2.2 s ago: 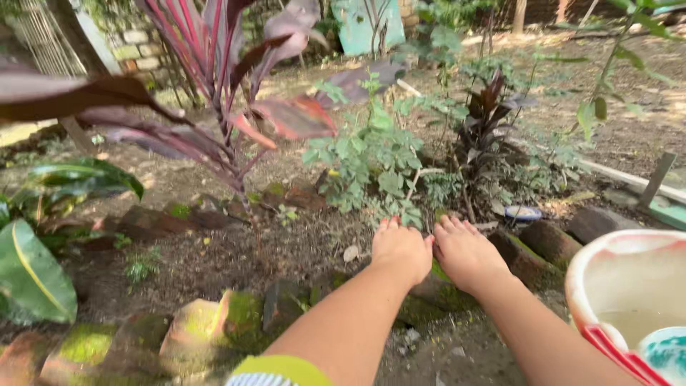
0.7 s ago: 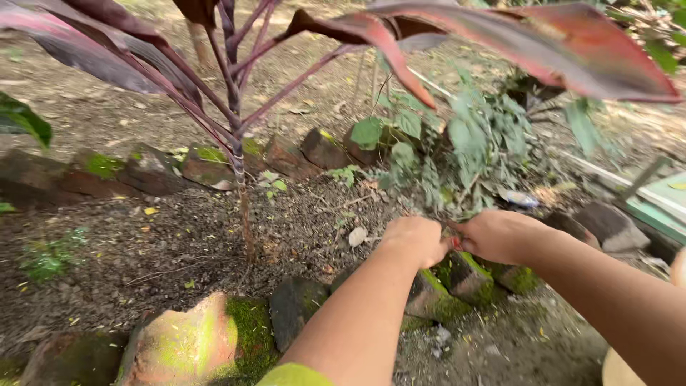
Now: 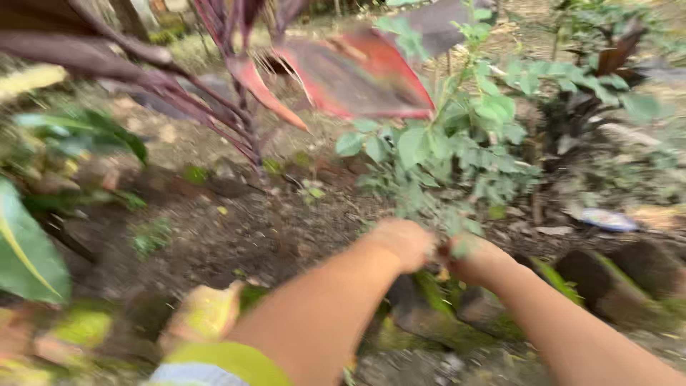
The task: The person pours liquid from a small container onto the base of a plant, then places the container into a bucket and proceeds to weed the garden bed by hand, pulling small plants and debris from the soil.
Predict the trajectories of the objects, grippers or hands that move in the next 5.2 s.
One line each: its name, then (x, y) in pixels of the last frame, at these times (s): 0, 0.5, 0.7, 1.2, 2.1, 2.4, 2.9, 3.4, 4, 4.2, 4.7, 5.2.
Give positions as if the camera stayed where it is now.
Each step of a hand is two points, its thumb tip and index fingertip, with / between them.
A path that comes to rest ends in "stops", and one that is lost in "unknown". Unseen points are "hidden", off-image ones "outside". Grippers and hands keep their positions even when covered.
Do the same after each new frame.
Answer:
small yellow leaf: hidden hidden hidden (452, 286) (384, 291) (375, 295) hidden hidden hidden hidden hidden hidden
left hand: (418, 262)/(412, 255) (432, 273)/(429, 270) (424, 267)/(426, 262) (436, 274)/(438, 268) (396, 278)/(403, 279) (390, 283)/(392, 286) (379, 259)/(382, 252) (365, 244)/(365, 236) (353, 240)/(359, 235) (355, 238)/(358, 234) (356, 236)/(360, 234) (366, 237)/(363, 232)
right hand: (449, 265)/(443, 262) (463, 283)/(448, 273) (451, 281)/(443, 277) (461, 282)/(438, 272) (399, 288)/(388, 273) (388, 284)/(380, 281) (393, 254)/(387, 249) (414, 240)/(409, 234) (394, 236)/(381, 231) (392, 230)/(387, 237) (372, 238)/(386, 233) (394, 230)/(396, 224)

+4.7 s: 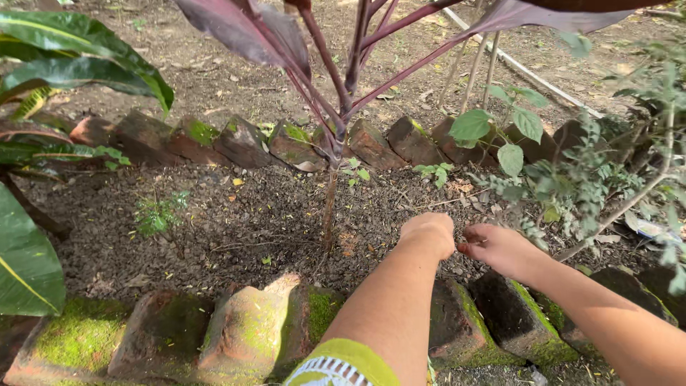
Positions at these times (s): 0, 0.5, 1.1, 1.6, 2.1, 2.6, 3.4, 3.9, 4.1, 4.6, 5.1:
left hand: (442, 245)/(440, 241) (445, 245)/(435, 238) (442, 265)/(445, 257) (441, 268)/(448, 259) (467, 261)/(459, 257) (521, 257)/(522, 256) (599, 330)/(589, 329) (618, 267)/(599, 264) (577, 257)/(593, 234) (544, 284)/(543, 272) (546, 248)/(545, 242)
right hand: (460, 249)/(468, 243) (473, 240)/(471, 232) (469, 269)/(455, 254) (468, 273)/(458, 269) (475, 258)/(472, 249) (518, 275)/(516, 275) (641, 342)/(628, 339) (624, 266)/(609, 255) (618, 245)/(601, 246) (573, 226)/(555, 223) (551, 256)/(545, 250)

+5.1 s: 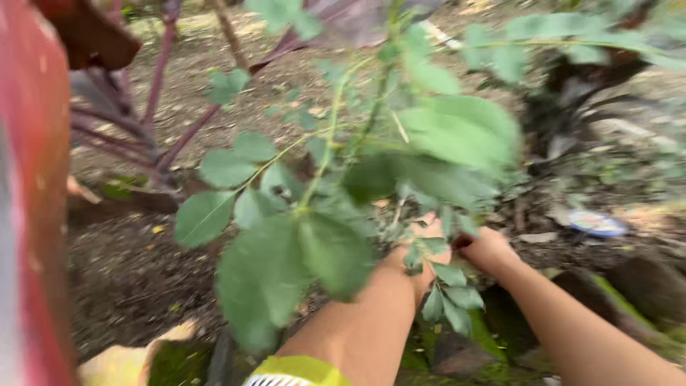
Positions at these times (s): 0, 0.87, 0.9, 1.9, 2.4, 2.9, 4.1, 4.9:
left hand: (441, 247)/(442, 240) (385, 256)/(384, 259) (385, 256)/(383, 259) (386, 259)/(383, 260) (386, 265)/(385, 266) (432, 265)/(434, 259) (508, 366)/(500, 352) (509, 327)/(491, 316)
right hand: (458, 254)/(456, 247) (427, 265)/(428, 262) (427, 263)/(429, 259) (405, 275)/(382, 265) (415, 264)/(413, 255) (472, 267)/(470, 259) (560, 358)/(530, 345) (514, 306)/(501, 299)

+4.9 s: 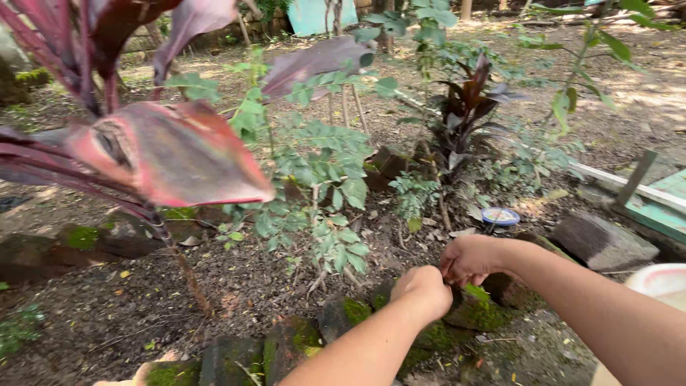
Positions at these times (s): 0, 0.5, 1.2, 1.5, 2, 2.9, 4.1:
left hand: (445, 292)/(434, 289) (357, 264)/(356, 265) (276, 256)/(279, 253) (279, 269)/(283, 261) (287, 278)/(292, 273) (293, 283)/(296, 280) (290, 291)/(291, 284)
right hand: (452, 280)/(443, 278) (373, 252)/(377, 245) (358, 244)/(362, 258) (314, 273)/(321, 270) (313, 291)/(310, 281) (322, 287)/(321, 284) (324, 296)/(323, 294)

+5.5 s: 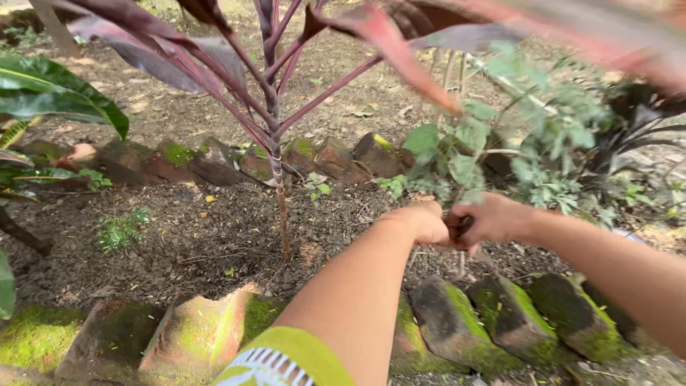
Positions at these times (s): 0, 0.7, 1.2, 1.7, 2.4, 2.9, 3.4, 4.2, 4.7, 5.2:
bunch of dry leaves and twigs: (458, 228) (561, 299) (575, 372) hidden hidden hidden hidden hidden hidden hidden
left hand: (440, 242)/(435, 238) (543, 315)/(523, 305) (576, 340)/(541, 338) (535, 278)/(529, 269) (459, 210)/(461, 201) (443, 201)/(441, 199) (404, 214)/(406, 214) (458, 231)/(482, 210) (480, 194)/(477, 183) (399, 236)/(389, 225)
right hand: (455, 247)/(456, 240) (579, 319)/(559, 304) (598, 338)/(568, 330) (554, 263)/(543, 267) (486, 206)/(478, 195) (458, 177)/(442, 177) (473, 199)/(468, 198) (491, 166)/(482, 163) (517, 208)/(506, 203) (479, 218)/(465, 206)

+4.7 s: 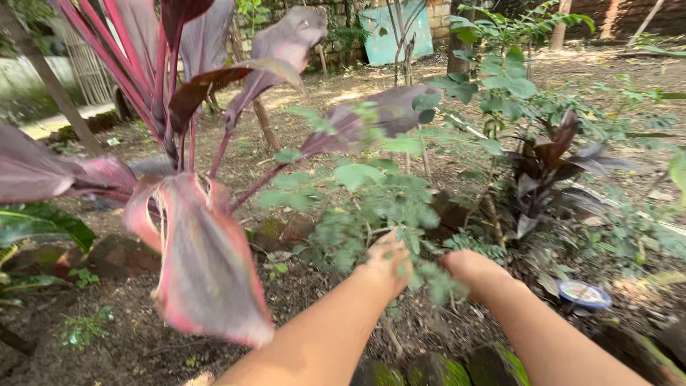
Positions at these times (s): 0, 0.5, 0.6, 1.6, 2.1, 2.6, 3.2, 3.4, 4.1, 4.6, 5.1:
left hand: (402, 268)/(404, 256) (332, 309)/(327, 297) (337, 306)/(331, 292) (364, 268)/(359, 260) (371, 286)/(370, 281) (374, 294)/(374, 270) (384, 293)/(387, 273) (381, 285)/(384, 275) (376, 266)/(378, 264) (313, 268)/(313, 264) (363, 314)/(364, 306)
right hand: (449, 278)/(442, 272) (410, 290)/(400, 277) (407, 290)/(397, 276) (407, 286)/(403, 274) (400, 290)/(395, 281) (389, 298)/(390, 263) (391, 297)/(393, 259) (397, 295)/(392, 273) (384, 271)/(384, 266) (400, 240)/(398, 238) (447, 242)/(445, 228)

